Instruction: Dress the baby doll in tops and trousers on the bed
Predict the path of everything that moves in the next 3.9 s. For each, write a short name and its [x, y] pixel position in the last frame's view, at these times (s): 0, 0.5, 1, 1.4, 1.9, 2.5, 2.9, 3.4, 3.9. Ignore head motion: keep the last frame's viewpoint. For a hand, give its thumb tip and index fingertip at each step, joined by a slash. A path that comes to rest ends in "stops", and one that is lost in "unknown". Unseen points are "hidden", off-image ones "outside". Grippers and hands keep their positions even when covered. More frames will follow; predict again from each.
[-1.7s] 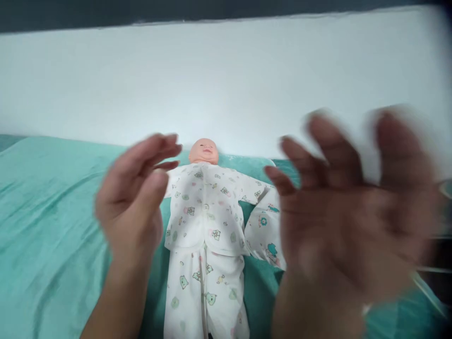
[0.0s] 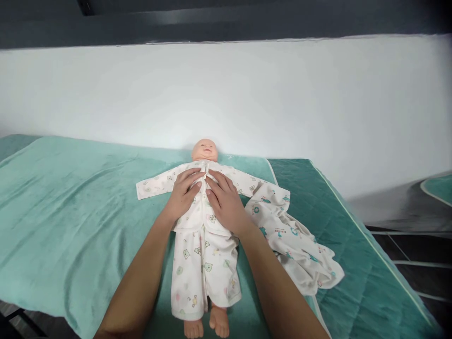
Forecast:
left hand: [201, 183]/[207, 174] [201, 183]/[206, 175] [201, 183]/[207, 175] [201, 183]/[207, 175] [202, 186]/[212, 178] [204, 191]/[218, 183] [205, 196]/[203, 200] stops
right hand: [208, 191]/[200, 178] [213, 190]/[203, 178] [209, 190]/[203, 176] [207, 191]/[204, 177] [213, 189]/[209, 179] [216, 187]/[213, 185] [212, 190]/[214, 203] [212, 190]/[210, 199] [211, 194]/[209, 199]

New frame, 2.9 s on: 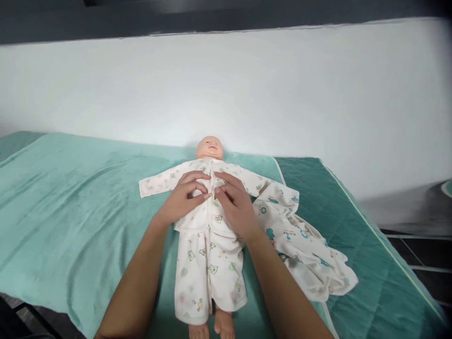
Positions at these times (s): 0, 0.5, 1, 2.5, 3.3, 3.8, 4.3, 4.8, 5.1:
white baby top with bear print: [210, 197] [211, 197] [211, 197] [211, 197] [245, 194] [260, 199] [247, 196] [251, 188] [250, 187]
left hand: [210, 195]/[208, 199] [211, 198]/[209, 200] [212, 198]/[207, 200] [210, 196]/[207, 196] [184, 176]/[191, 170] [178, 177]/[187, 166] [170, 174]/[177, 168] [171, 174]/[177, 169] [168, 175]/[176, 170]
right hand: [217, 189]/[219, 202] [217, 189]/[215, 198] [216, 193]/[214, 198] [216, 194]/[219, 197] [266, 191]/[267, 192] [233, 173]/[227, 166] [251, 167]/[244, 161] [178, 175]/[177, 174] [173, 178]/[180, 176]

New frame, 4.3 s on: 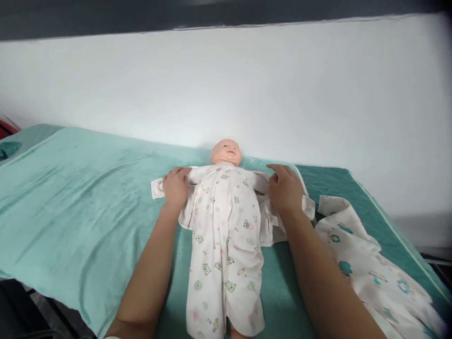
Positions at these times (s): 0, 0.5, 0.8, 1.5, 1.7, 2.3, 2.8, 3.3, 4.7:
baby doll: [225, 212] [224, 216] [225, 216] [244, 212] [239, 215] [227, 211] [228, 210] [226, 208] [219, 202]
white baby top with bear print: [267, 207] [273, 199] [272, 199] [199, 205] [196, 209] [195, 208] [297, 219] [301, 221] [297, 219]
left hand: [184, 176]/[191, 170] [185, 176]/[191, 171] [182, 177]/[190, 172] [179, 182]/[185, 175] [190, 181]/[191, 171] [182, 179]/[183, 172] [196, 181]/[202, 169] [264, 189]/[262, 191] [257, 183]/[261, 180]
right hand: [274, 176]/[264, 167] [192, 178]/[191, 177] [187, 180]/[195, 179] [212, 171]/[218, 169] [202, 177]/[206, 172] [255, 185]/[252, 175] [277, 191]/[273, 179] [273, 189]/[271, 183] [285, 191]/[278, 185]

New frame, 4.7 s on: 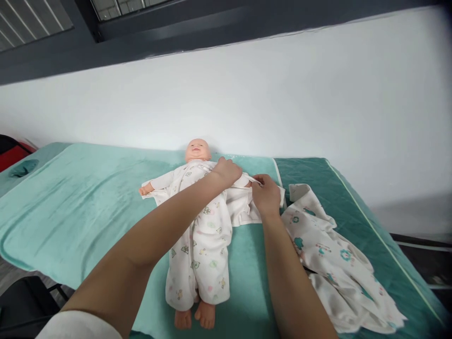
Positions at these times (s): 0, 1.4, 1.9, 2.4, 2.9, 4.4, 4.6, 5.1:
baby doll: [200, 198] [190, 199] stops
white baby trousers with bear print: [200, 240] [200, 240] [195, 240] [195, 243] [194, 243] [194, 245] [194, 240] [192, 248]
left hand: [229, 178]/[235, 175] [185, 173]/[189, 170] [197, 179]/[192, 177] [198, 180]/[194, 187] [190, 177]/[181, 188] [179, 207]/[179, 198] [182, 202]/[181, 190] [176, 213]/[175, 216]
right hand: [255, 183]/[252, 178] [232, 185]/[226, 174] [210, 187]/[214, 173] [204, 193]/[212, 183] [207, 195]/[220, 202] [211, 204]/[223, 215] [211, 200]/[220, 211] [212, 205]/[221, 215]

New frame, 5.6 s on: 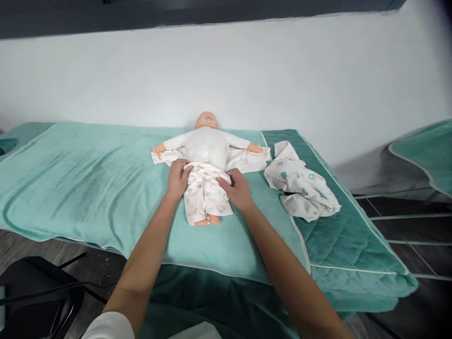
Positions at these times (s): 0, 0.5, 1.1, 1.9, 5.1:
white baby trousers with bear print: [207, 192] [208, 195] [206, 194] [203, 203] [173, 205]
left hand: [191, 166]/[189, 169] [194, 188]/[189, 184] [196, 191]/[191, 192] [199, 227]/[188, 223] unknown
right hand: [218, 179]/[226, 183] [218, 182]/[224, 184] [210, 229]/[219, 191] [211, 223]/[220, 209] [165, 127]/[173, 136]

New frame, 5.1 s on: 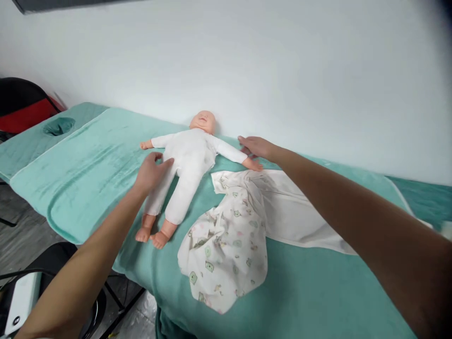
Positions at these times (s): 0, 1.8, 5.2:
white baby top with bear print: [290, 209] outside hidden
white baby trousers with bear print: [225, 250] [100, 307] hidden
right hand: [235, 138]/[238, 149] outside/[112, 327] unknown

